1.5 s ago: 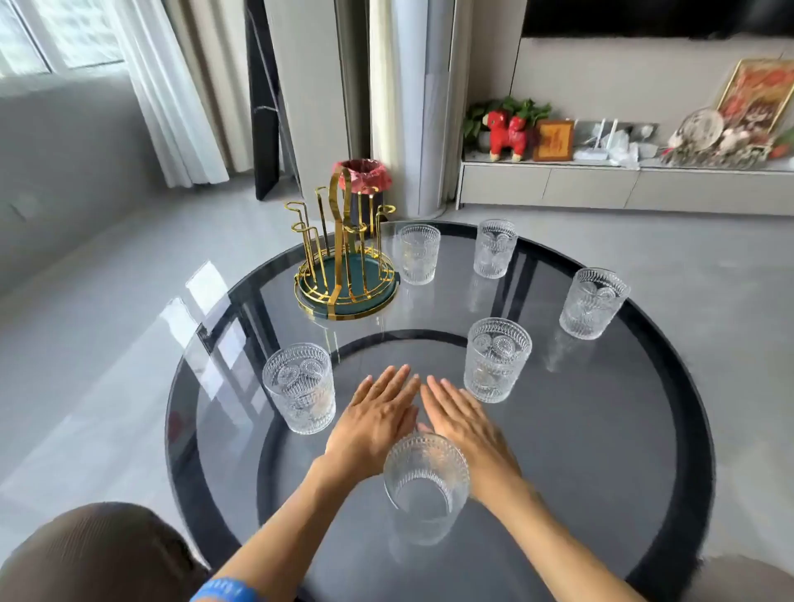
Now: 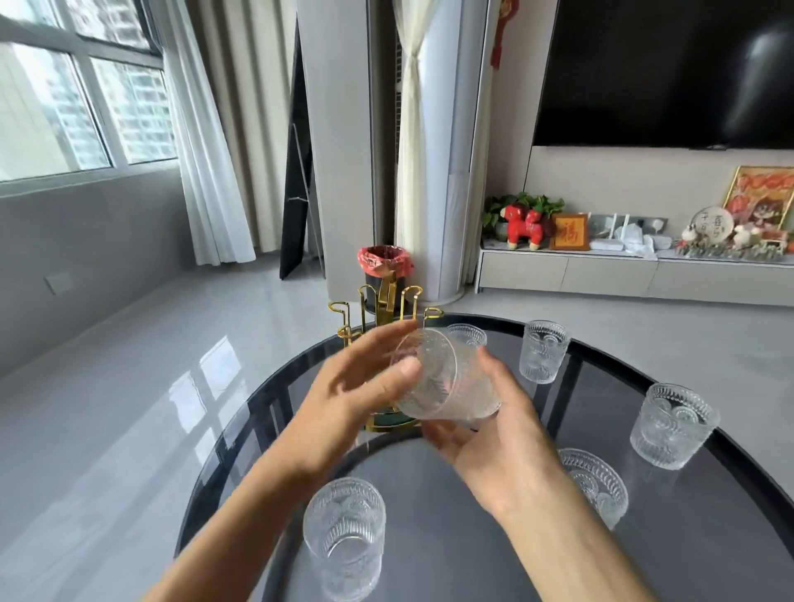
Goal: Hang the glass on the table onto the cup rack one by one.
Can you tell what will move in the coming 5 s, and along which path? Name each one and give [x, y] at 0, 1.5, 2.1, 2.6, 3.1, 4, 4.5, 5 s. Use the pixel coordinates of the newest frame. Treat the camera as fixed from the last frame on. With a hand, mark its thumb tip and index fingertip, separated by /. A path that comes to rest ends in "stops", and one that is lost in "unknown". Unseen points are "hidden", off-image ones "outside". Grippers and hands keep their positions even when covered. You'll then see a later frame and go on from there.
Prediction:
clear ribbed drinking glass: [444, 376] [401, 358] stops
clear ribbed drinking glass: [345, 537] [345, 537] [404, 481] [470, 293] [439, 304] [430, 333] [437, 337] [437, 337]
clear ribbed drinking glass: [593, 489] [593, 489] [593, 489] [593, 489] [593, 489] [593, 489] [593, 489] [577, 519]
left hand: [415, 350]/[419, 319] outside/[395, 457] [442, 533]/[404, 393] [395, 298]/[394, 267] [386, 294]/[394, 274] [384, 294]/[392, 273] [394, 308]/[389, 271] [505, 515]/[485, 459]
right hand: [468, 341]/[457, 345] [415, 497]/[448, 442] [425, 442]/[382, 453] [451, 286]/[485, 263] [426, 323]/[435, 279] [421, 349]/[427, 308] [443, 354]/[452, 301] [569, 552]/[552, 475]

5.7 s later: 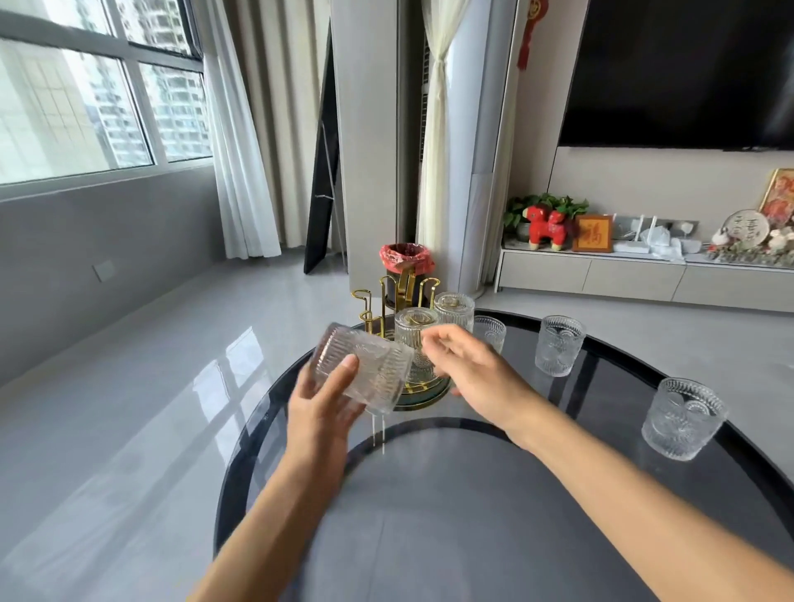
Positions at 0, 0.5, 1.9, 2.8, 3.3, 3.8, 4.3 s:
clear ribbed drinking glass: [363, 367] [343, 308] [370, 341] stops
clear ribbed drinking glass: [488, 335] [488, 335] [488, 335] [488, 335] [493, 353] [505, 360] [488, 378]
left hand: [361, 368]/[346, 351] [361, 315]/[322, 272] [492, 421]/[488, 361] [497, 452]/[489, 408] [497, 451]/[489, 411] [497, 450]/[487, 409] [453, 380]/[453, 368]
right hand: [416, 340]/[412, 340] [417, 304]/[394, 280] [539, 429]/[535, 379] [472, 359]/[512, 331] [478, 372]/[508, 354] [486, 365]/[521, 347] [477, 396]/[496, 350]

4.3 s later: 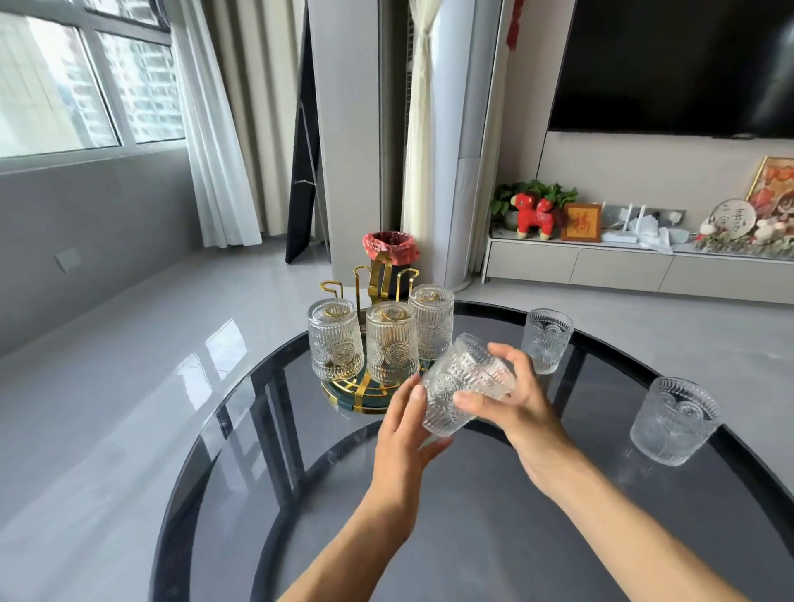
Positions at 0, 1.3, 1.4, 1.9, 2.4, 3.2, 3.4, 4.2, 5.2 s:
clear ribbed drinking glass: [465, 384] [320, 303] [322, 304] [334, 290] stops
clear ribbed drinking glass: [674, 421] [674, 421] [674, 421] [674, 421] [674, 421] [681, 424] [659, 423] [326, 230] [362, 280]
left hand: [426, 386]/[427, 371] [338, 295]/[336, 280] [339, 293]/[338, 280] [392, 282]/[404, 278] [398, 291]/[410, 262] [585, 454]/[576, 394] [558, 441]/[548, 396] [305, 225]/[287, 200] [367, 276]/[369, 261]
right hand: [452, 405]/[476, 351] [372, 267]/[367, 251] [372, 267]/[368, 251] [419, 312]/[420, 288] [419, 313]/[436, 293] [652, 414]/[721, 388] [621, 413]/[661, 401] [380, 254]/[386, 236] [389, 274]/[374, 254]

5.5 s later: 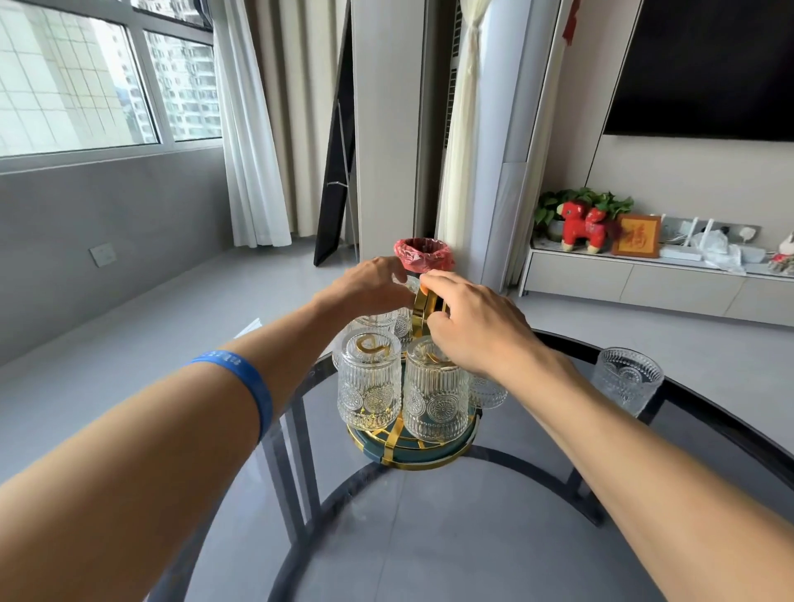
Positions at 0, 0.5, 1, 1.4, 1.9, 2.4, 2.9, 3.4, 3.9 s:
clear ribbed drinking glass: [624, 381] [624, 381] [624, 381] [625, 379] [613, 383] [587, 309] [500, 252] [454, 299] [454, 312]
left hand: [412, 301]/[404, 281] [380, 320]/[366, 293] [395, 254]/[407, 240] [489, 272]/[478, 264] [479, 251]/[472, 245] [438, 280]/[434, 268] [418, 283]/[432, 273] [417, 282]/[428, 277] [422, 281]/[432, 271]
right hand: [437, 306]/[416, 275] [435, 309]/[417, 269] [536, 339]/[532, 306] [596, 388]/[668, 362] [580, 390]/[629, 383] [567, 293]/[594, 281] [473, 256]/[514, 225] [433, 298]/[452, 273] [449, 301]/[450, 292]

